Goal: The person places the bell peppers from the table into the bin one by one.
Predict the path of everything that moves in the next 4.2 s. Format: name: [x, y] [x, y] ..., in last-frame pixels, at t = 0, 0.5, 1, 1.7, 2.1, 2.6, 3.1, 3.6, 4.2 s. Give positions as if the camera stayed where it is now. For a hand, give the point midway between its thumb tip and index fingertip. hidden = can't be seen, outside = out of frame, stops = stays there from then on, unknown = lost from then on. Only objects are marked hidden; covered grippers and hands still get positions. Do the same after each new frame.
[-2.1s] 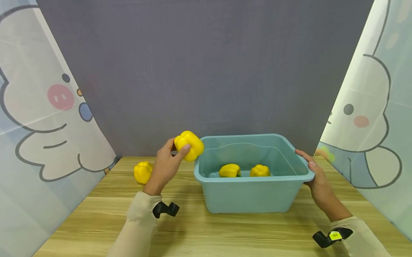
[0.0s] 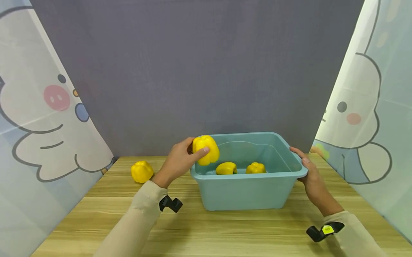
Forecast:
yellow bell pepper: [206, 150] [212, 152] [213, 152] [220, 155] [219, 155] [219, 157] [213, 168] stops
left hand: [203, 147] [210, 152] [211, 151] [218, 156] [218, 156] [219, 160] [220, 152] [210, 145] [183, 158]

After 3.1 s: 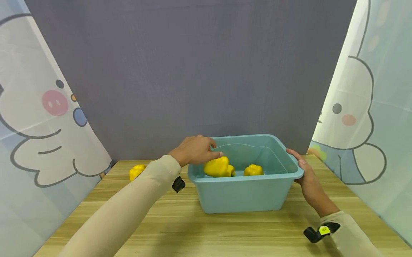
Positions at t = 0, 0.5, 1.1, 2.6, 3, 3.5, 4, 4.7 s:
left hand: [218, 155] [208, 148] [180, 161] [172, 167] [165, 167] [158, 167] [148, 167] [133, 167]

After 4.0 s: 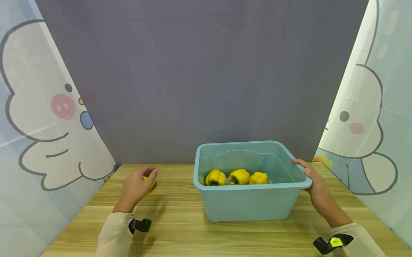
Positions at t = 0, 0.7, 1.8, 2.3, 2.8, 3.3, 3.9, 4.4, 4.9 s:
left hand: [153, 172] [139, 172] [140, 179] [139, 179] [138, 181] [138, 184] [138, 183] [141, 183] [144, 183]

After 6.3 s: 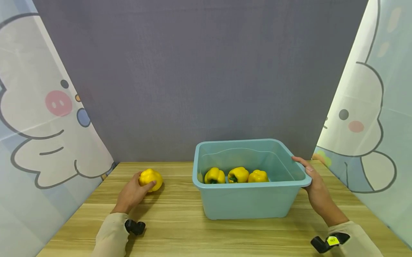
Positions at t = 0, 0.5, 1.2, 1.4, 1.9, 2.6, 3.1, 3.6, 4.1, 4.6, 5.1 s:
yellow bell pepper: [151, 180] [155, 180] [159, 175] [161, 174] [167, 175] [170, 172] [169, 170] [173, 169] [175, 168] stops
left hand: [145, 180] [149, 180] [152, 174] [154, 174] [160, 174] [164, 171] [163, 170] [167, 168] [169, 167] [173, 168] [172, 166]

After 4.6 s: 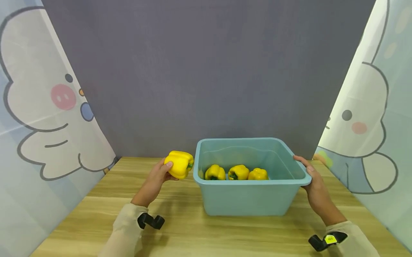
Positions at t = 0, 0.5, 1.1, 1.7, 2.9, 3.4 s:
yellow bell pepper: [179, 164] [179, 163] [186, 153] [192, 151] [213, 155] hidden
left hand: [174, 164] [173, 162] [180, 152] [188, 149] [213, 155] unknown

